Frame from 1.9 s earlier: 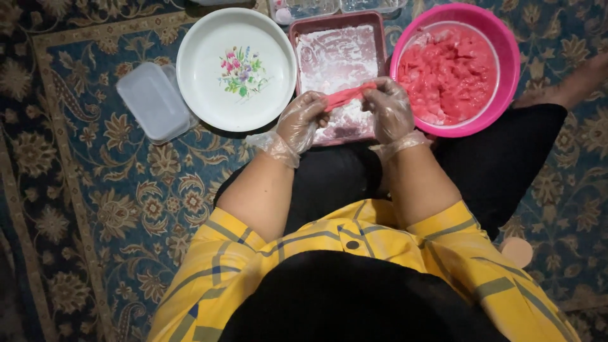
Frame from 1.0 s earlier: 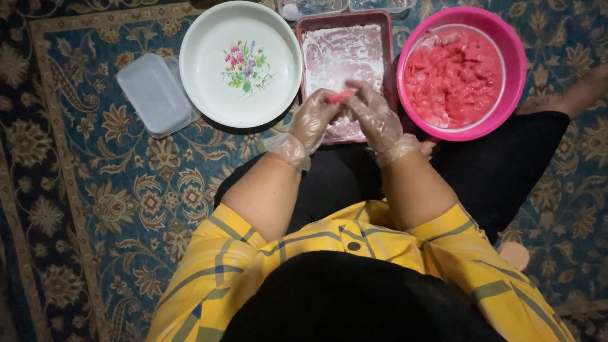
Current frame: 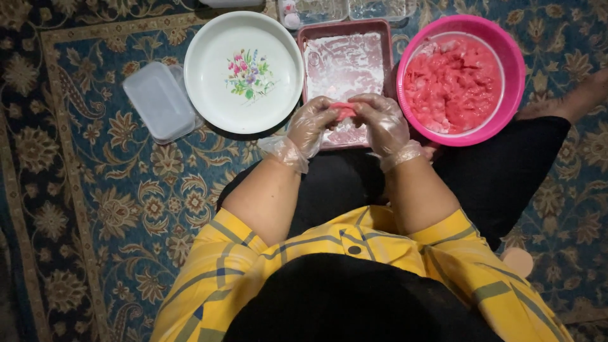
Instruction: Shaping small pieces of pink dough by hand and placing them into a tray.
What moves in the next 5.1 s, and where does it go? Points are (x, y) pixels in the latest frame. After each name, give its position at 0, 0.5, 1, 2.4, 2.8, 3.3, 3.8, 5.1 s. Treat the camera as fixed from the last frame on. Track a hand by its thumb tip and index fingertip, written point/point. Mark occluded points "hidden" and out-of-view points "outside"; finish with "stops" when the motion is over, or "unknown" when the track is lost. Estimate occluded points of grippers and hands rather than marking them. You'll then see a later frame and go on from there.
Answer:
right hand: (354, 108)/(350, 102) (356, 108)/(356, 100) (373, 98)/(377, 95) (329, 119)/(330, 104) (347, 113)/(343, 109) (361, 109)/(358, 106) (361, 108)/(360, 107) (349, 119)/(347, 113)

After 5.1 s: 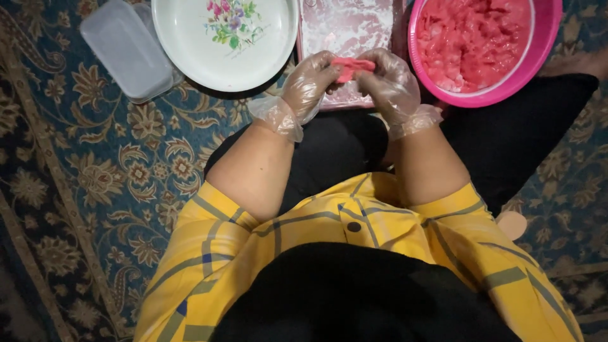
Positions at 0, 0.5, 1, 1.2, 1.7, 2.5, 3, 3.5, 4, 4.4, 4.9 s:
small piece of pink dough: (351, 67) (361, 60) (365, 57) (360, 57) (347, 56) (354, 62) (358, 61) (365, 57) (358, 57) (345, 65) (344, 64)
left hand: (339, 70)/(340, 70) (340, 62)/(339, 65) (335, 59)/(340, 62) (336, 59)/(348, 64) (339, 61)/(344, 61) (347, 70)/(347, 69) (340, 67)/(340, 57) (337, 62)/(338, 57) (340, 66)/(339, 64) (335, 56)/(347, 62) (341, 67)/(344, 60)
right hand: (359, 77)/(356, 69) (382, 62)/(382, 52) (394, 57)/(401, 47) (374, 55)/(377, 49) (360, 70)/(360, 52) (359, 72)/(355, 57) (379, 63)/(379, 55) (400, 56)/(402, 44) (377, 56)/(378, 44) (351, 88)/(343, 55) (359, 68)/(372, 33)

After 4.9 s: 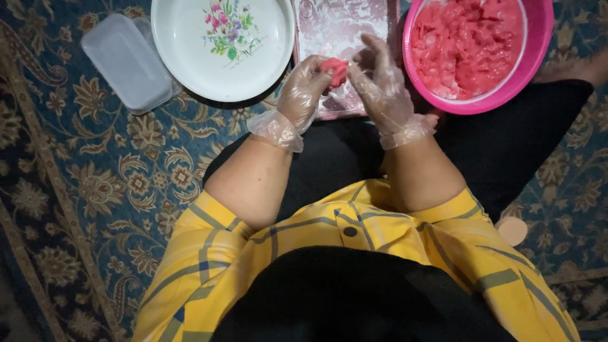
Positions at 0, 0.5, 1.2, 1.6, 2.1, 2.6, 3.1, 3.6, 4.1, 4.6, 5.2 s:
small piece of pink dough: (335, 70) (344, 73) (349, 75) (344, 73) (354, 65) (359, 60) (344, 52) (341, 71) (349, 66) (360, 69) (342, 69)
left hand: (333, 73)/(335, 67) (335, 77)/(337, 71) (338, 77)/(341, 78) (326, 69)/(331, 72) (329, 77)/(329, 70) (326, 72)/(327, 73) (325, 67)/(335, 68) (337, 85)/(337, 77) (338, 79)/(341, 64) (335, 78)/(334, 78) (334, 75)/(334, 76)
right hand: (349, 73)/(361, 40) (349, 80)/(345, 71) (356, 81)/(350, 75) (355, 85)/(353, 72) (379, 65)/(377, 63) (386, 58)/(389, 47) (332, 90)/(331, 56) (348, 72)/(341, 64) (360, 73)/(353, 59) (382, 66)/(385, 61) (348, 73)/(352, 66)

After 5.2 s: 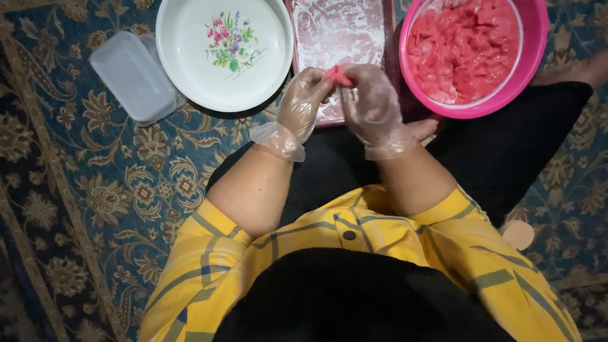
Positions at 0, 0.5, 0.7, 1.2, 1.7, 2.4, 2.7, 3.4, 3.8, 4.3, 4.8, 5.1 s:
small piece of pink dough: (338, 76) (331, 70) (339, 78) (348, 80) (347, 78) (357, 74) (348, 69) (361, 68) (340, 76) hidden hidden hidden
left hand: (331, 82)/(331, 83) (331, 82)/(332, 74) (341, 88)/(337, 84) (335, 85)/(333, 81) (325, 83)/(327, 82) (325, 81)/(327, 79) (326, 78)/(342, 76) (304, 58)/(320, 45) (312, 40)/(344, 22) (343, 52)/(349, 32) (357, 46)/(364, 19) (348, 29)/outside
right hand: (344, 80)/(348, 73) (348, 91)/(351, 71) (342, 85)/(350, 57) (353, 82)/(347, 80) (368, 80)/(368, 73) (384, 72)/(385, 64) (357, 80)/(354, 68) (364, 71)/(379, 38) (346, 84)/(347, 72) (334, 98)/(331, 82) (364, 34)/(365, 0) (345, 60)/(343, 3)

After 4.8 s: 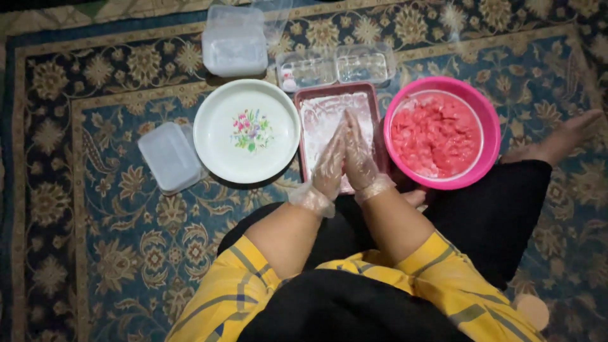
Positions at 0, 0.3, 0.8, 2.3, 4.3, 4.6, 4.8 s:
small piece of pink dough: hidden hidden (331, 164) (353, 152) (351, 156) (342, 150) hidden
left hand: (343, 139)/(347, 123) (336, 129)/(328, 108) (311, 133)/(323, 107) (352, 127)/(349, 111) (345, 147)/(354, 106) (346, 122)/(338, 96) (337, 112)/(332, 86)
right hand: (348, 133)/(348, 114) (335, 147)/(332, 114) (321, 157)/(326, 121) (370, 130)/(353, 106) (366, 120)/(353, 92) (375, 131)/(340, 98) (402, 156)/(335, 102)

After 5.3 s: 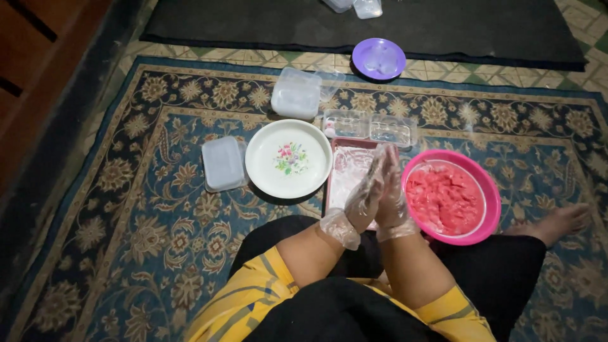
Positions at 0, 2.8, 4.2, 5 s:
small piece of pink dough: hidden (361, 206) (374, 206) (369, 210)
left hand: (382, 176)/(382, 153) (346, 175)/(357, 150) (369, 186)/(376, 167) (358, 192)/(368, 177)
right hand: (411, 187)/(390, 142) (370, 204)/(364, 182) (374, 187)/(378, 163) (388, 193)/(374, 171)

